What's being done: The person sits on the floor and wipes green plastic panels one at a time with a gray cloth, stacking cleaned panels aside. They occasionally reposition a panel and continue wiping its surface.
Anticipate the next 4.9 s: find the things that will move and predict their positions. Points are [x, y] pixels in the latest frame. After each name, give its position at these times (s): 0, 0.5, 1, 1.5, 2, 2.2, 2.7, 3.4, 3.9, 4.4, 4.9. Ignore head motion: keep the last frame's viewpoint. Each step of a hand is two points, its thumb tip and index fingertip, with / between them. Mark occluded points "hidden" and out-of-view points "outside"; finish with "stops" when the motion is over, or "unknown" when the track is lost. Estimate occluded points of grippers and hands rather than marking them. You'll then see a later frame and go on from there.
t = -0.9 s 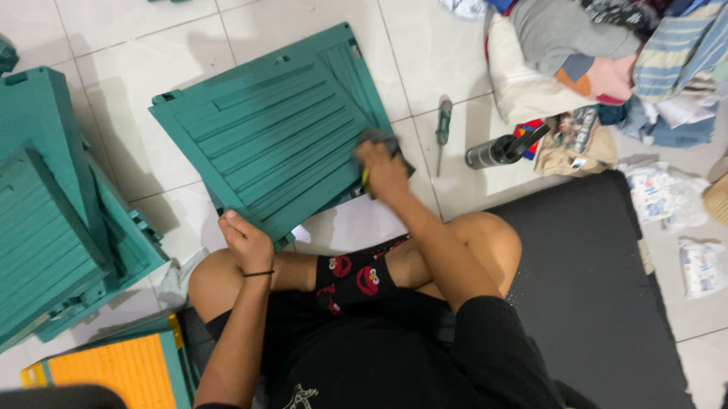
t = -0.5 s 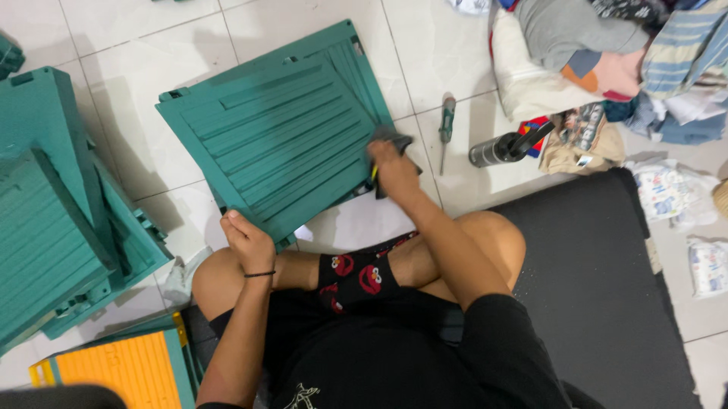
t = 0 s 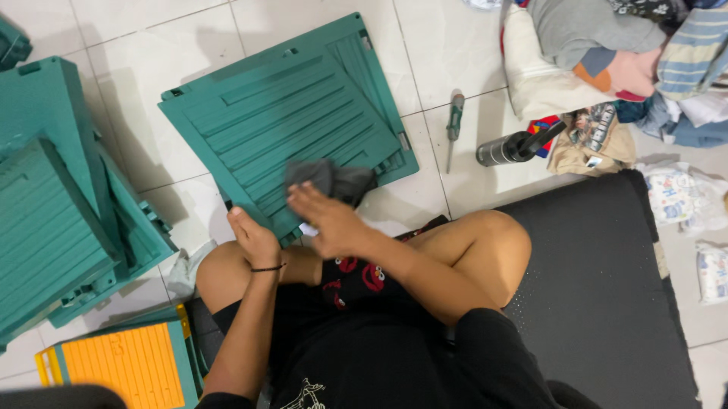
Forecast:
green ribbed plastic panel: [281, 139] [279, 139] [284, 139] [281, 137] [275, 135] [273, 129] [264, 127] [254, 143] [270, 147] [274, 157] [264, 160]
gray wiping cloth: [328, 185] [360, 153] [335, 162] [313, 171] [340, 157] [307, 180] [322, 162] [358, 142] [301, 178] [376, 127] [373, 134]
left hand: [237, 212]/[248, 207] [250, 215]/[258, 210] [256, 214]/[256, 208] [261, 210]/[257, 205] [270, 212]/[265, 209] [264, 212]/[258, 207] [268, 214]/[258, 210] [258, 221]/[251, 215] [250, 218]/[243, 214] [252, 224]/[245, 217] [263, 216]/[225, 201]
right hand: [319, 237]/[290, 196] [338, 181]/[320, 146] [303, 185]/[291, 170] [281, 197]/[277, 192] [309, 178]/[300, 169] [272, 204]/[267, 200] [294, 176]/[288, 174] [325, 144]/[324, 129] [277, 211]/[256, 189] [347, 134]/[341, 116] [349, 149]/[347, 128]

